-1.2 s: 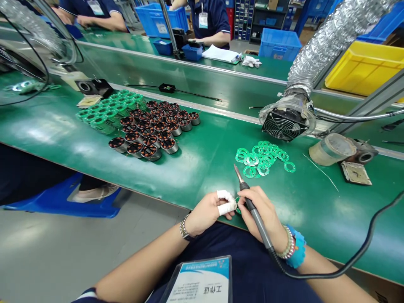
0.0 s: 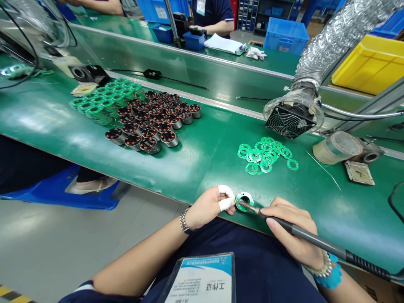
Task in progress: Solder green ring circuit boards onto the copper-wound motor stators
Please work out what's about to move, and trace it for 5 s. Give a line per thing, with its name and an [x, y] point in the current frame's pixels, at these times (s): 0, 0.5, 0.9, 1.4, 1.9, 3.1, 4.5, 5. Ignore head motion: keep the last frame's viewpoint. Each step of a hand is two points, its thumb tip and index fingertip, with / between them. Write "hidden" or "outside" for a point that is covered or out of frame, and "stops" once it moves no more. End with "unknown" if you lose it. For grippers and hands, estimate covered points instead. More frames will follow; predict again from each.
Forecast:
soldering iron: [295, 230] [277, 217] [264, 214] [268, 216] [265, 216] [295, 225] [265, 208] [265, 209]
left hand: [239, 202]/[234, 203] [238, 202]/[234, 202] [238, 213]/[237, 211] [246, 205]/[243, 208] [242, 204]/[236, 205] [239, 204]/[235, 206] [237, 198]/[238, 207] [235, 201]/[237, 201]
right hand: [270, 219]/[259, 215] [259, 210]/[250, 203] [251, 209]/[246, 196] [252, 209]/[249, 196] [253, 206]/[247, 200] [272, 215]/[266, 206] [250, 203]/[249, 191] [250, 205]/[249, 193]

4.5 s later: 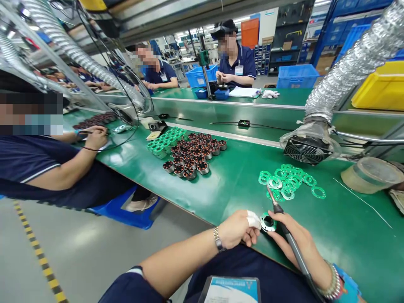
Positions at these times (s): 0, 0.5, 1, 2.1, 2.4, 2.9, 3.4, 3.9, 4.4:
soldering iron: [288, 237] [289, 239] [287, 240] [294, 241] [293, 241] [293, 241] [301, 243] [296, 244] [296, 245]
motor stator topped with green ring board: [268, 222] [278, 223] [286, 219] [294, 222] [297, 224] [298, 222] [297, 226] [301, 224] [302, 227]
left hand: [260, 225]/[262, 235] [258, 228]/[260, 228] [256, 236]/[264, 228] [258, 229]/[261, 227] [263, 225]/[260, 232] [266, 225]/[262, 226] [267, 219]/[265, 221] [268, 225]/[264, 234] [266, 226]/[263, 234]
right hand: [272, 231]/[270, 218] [273, 233]/[270, 220] [272, 233]/[268, 221] [275, 234]/[273, 219] [275, 234]/[273, 220] [275, 234]/[273, 220] [280, 236]/[278, 218] [279, 238]/[277, 224] [279, 239]/[277, 226]

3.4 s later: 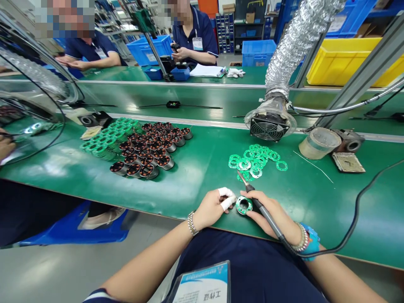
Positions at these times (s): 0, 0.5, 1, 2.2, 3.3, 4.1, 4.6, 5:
soldering iron: [265, 214] [262, 216] [262, 217] [261, 218] [290, 170] [272, 213] [258, 216] [260, 218]
motor stator topped with green ring board: [244, 205] [243, 202] [245, 206] [246, 200] [221, 109] [199, 120] stops
copper-wound motor stator: [186, 133] [186, 133] [186, 133] [186, 133] [186, 133] [216, 176] [223, 209] [229, 216]
green ring circuit board: [282, 166] [282, 166] [282, 166] [282, 166] [281, 163] [263, 204] [244, 210] [245, 206]
left hand: [236, 200]/[235, 202] [237, 205]/[235, 214] [236, 206]/[234, 214] [241, 197]/[238, 200] [226, 118]/[218, 110] [222, 184]/[219, 181] [230, 220]/[229, 201] [240, 230]/[235, 206]
right hand: [247, 212]/[244, 197] [247, 214]/[244, 203] [247, 215]/[244, 204] [247, 214]/[244, 203] [282, 169]/[284, 157] [262, 210]/[259, 197] [247, 209]/[242, 200] [249, 210]/[244, 201]

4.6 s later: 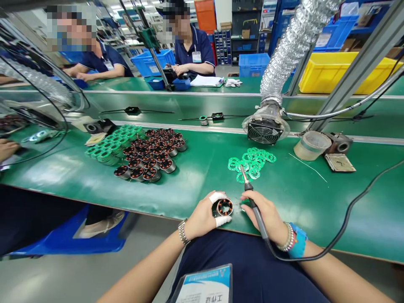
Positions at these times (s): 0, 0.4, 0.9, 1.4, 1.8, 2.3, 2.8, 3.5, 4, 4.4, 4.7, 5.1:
soldering iron: [256, 212] [258, 214] [287, 216] [286, 212] [285, 211] [287, 209] [288, 209] [279, 215] [277, 208] [271, 203] [252, 205] [255, 205]
copper-wound motor stator: [223, 208] [229, 213] [228, 210] [227, 209] [227, 209] [227, 209] [227, 209] [235, 208] stops
green ring circuit board: [243, 208] [244, 205] [247, 204] [247, 204] [247, 204] [247, 204] [247, 204] [260, 207] [253, 200] [250, 196] [238, 205] [238, 209]
left hand: [230, 218]/[229, 201] [239, 226]/[234, 204] [233, 220]/[234, 203] [234, 219]/[232, 202] [234, 219]/[232, 202] [234, 219]/[232, 201] [234, 219]/[232, 202] [240, 220]/[237, 200] [241, 216]/[236, 199] [243, 218]/[239, 199] [240, 217]/[233, 197] [240, 220]/[238, 200]
right hand: [246, 206]/[241, 198] [248, 208]/[243, 198] [265, 208]/[260, 200] [266, 210]/[260, 208] [265, 210]/[259, 208] [267, 208]/[261, 206] [268, 207]/[264, 200] [264, 207]/[258, 203] [255, 206]/[257, 190] [249, 200]/[252, 186] [236, 212]/[235, 193] [238, 215]/[235, 196]

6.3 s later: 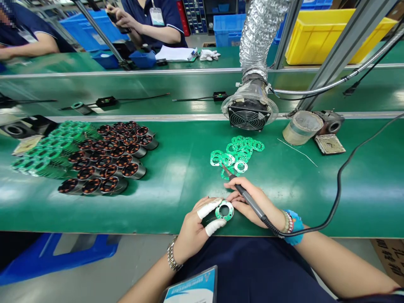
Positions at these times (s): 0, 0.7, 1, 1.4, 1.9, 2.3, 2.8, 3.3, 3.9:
soldering iron: [250, 200] [243, 220] [244, 221] [244, 222] [230, 219] [245, 218] [270, 226] [268, 225] [244, 219]
copper-wound motor stator: [223, 212] [224, 215] [225, 214] [223, 216] [218, 218] [221, 215] stops
left hand: [223, 220]/[224, 202] [222, 226]/[221, 205] [211, 221]/[217, 219] [216, 212]/[215, 214] [220, 215]/[216, 214] [218, 215]/[215, 216] [217, 216]/[215, 216] [217, 216]/[214, 216] [216, 226]/[219, 225]
right hand: [232, 202]/[229, 186] [231, 220]/[222, 210] [230, 220]/[221, 209] [229, 221]/[220, 209] [219, 210]/[207, 206] [230, 213]/[222, 208] [247, 222]/[236, 221] [246, 221]/[235, 216] [227, 222]/[221, 206]

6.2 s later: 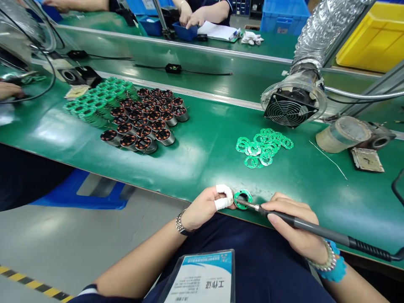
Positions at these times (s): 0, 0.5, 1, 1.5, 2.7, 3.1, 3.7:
soldering iron: [299, 223] [267, 211] [262, 208] [261, 211] [304, 231] [298, 232] [357, 214]
right hand: [271, 216]/[262, 210] [249, 208]/[243, 195] [244, 204]/[245, 189] [247, 198]/[239, 193] [274, 219]/[267, 209] [270, 220]/[259, 213] [322, 197]/[320, 188]

